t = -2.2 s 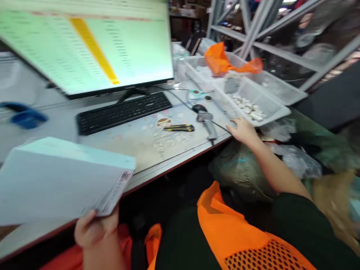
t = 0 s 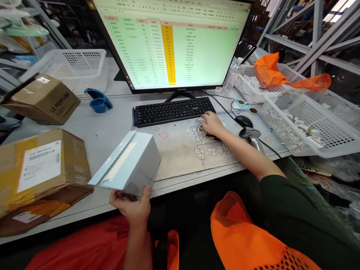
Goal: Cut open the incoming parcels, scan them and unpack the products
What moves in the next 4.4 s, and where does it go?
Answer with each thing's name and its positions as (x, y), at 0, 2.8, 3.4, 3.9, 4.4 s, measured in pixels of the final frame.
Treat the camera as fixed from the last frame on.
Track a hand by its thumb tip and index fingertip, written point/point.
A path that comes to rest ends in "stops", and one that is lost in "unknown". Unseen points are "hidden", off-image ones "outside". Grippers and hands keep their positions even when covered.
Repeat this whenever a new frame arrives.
grey barcode scanner: (253, 138) hidden (245, 144) (215, 152) (228, 161)
cardboard parcel with crossed yellow tape: (42, 171) (122, 157) (127, 158) (139, 145) (141, 139)
left hand: (150, 186)/(119, 189) (163, 199)/(107, 205) (152, 195)/(109, 193) (159, 185)/(119, 184) (159, 194)/(110, 199)

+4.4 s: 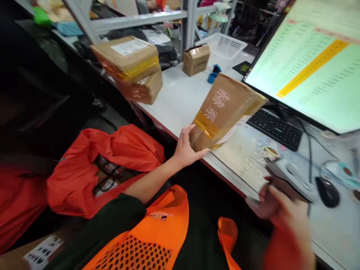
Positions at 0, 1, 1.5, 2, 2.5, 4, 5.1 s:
grey barcode scanner: (287, 184) (267, 163) (258, 169) (276, 174) hidden (327, 214) (327, 214)
black and yellow utility knife: (294, 177) (294, 177) (294, 177) (294, 177) (294, 177) (227, 175) (282, 187)
cardboard parcel with crossed yellow tape: (226, 113) (216, 117) (201, 115) (197, 114) (204, 116) (188, 124) (184, 128)
left hand: (208, 151)/(194, 125) (203, 149)/(188, 125) (192, 143)/(178, 122) (184, 141)/(172, 120) (192, 115)/(201, 100) (188, 155)/(185, 140) (163, 137)/(163, 125)
right hand: (264, 182)/(263, 184) (254, 164)/(253, 167) (251, 179)/(249, 171) (268, 182)/(273, 171) (309, 179)/(305, 180) (220, 176)/(218, 167) (272, 184)/(276, 182)

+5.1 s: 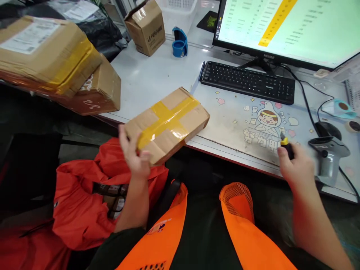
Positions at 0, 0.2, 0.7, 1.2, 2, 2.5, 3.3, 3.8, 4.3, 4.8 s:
black and yellow utility knife: (287, 146) (270, 154) (241, 150) (225, 146) (225, 141) (245, 136) (300, 151) stops
cardboard parcel with crossed yellow tape: (166, 125) (177, 121) (199, 119) (199, 120) (237, 131) (231, 131) (225, 133) (228, 128) (233, 123) (224, 127)
left hand: (144, 147)/(139, 131) (160, 141)/(154, 127) (220, 151)/(217, 138) (207, 153)/(211, 152) (224, 158)/(220, 153) (222, 157)/(218, 152) (230, 124)/(239, 102) unknown
right hand: (277, 148)/(279, 143) (264, 155)/(264, 148) (235, 156)/(236, 142) (227, 146)/(230, 137) (233, 148)/(228, 137) (252, 144)/(253, 136) (268, 128)/(269, 120) unknown

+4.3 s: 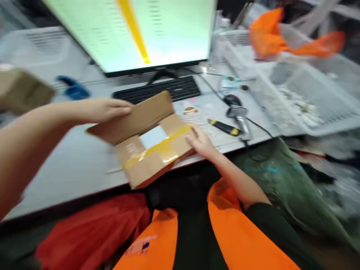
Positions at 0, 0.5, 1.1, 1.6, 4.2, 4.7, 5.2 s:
cardboard parcel with crossed yellow tape: (149, 143) (150, 148) (155, 157) (145, 158) hidden hidden hidden
light blue product box: (153, 137) (153, 137) (153, 137) (153, 137) hidden (130, 142) (153, 133)
left hand: (136, 112)/(135, 111) (139, 117)/(140, 126) (131, 119)/(135, 113) (107, 192)/(94, 206) unknown
right hand: (181, 136)/(177, 128) (158, 148)/(173, 138) (196, 175)/(193, 175) (186, 128)/(187, 130) (309, 152)/(304, 144) (243, 123)/(248, 124) unknown

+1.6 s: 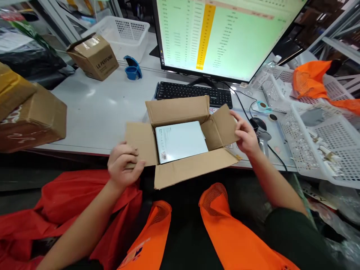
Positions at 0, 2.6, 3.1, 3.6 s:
light blue product box: (181, 142) hidden (168, 126) (191, 126)
right hand: (222, 131)/(221, 133) (329, 199)/(326, 190) (265, 148)/(270, 151) unknown

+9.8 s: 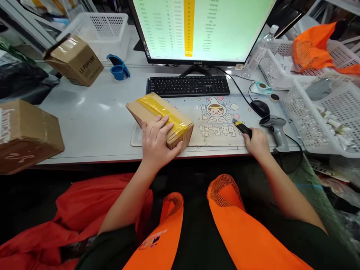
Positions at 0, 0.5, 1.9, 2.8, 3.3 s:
black and yellow utility knife: (244, 128) (198, 145) (205, 144) (208, 125) (164, 125)
cardboard parcel with yellow tape strip: (160, 120) (164, 118) (155, 127) (163, 128) (168, 126)
left hand: (180, 141)/(174, 126) (185, 136)/(176, 126) (177, 143)/(165, 124) (159, 139)/(145, 124) (175, 137)/(163, 132)
right hand: (246, 135)/(249, 130) (201, 154)/(197, 139) (206, 150)/(201, 138) (214, 135)/(205, 123) (176, 129)/(181, 123)

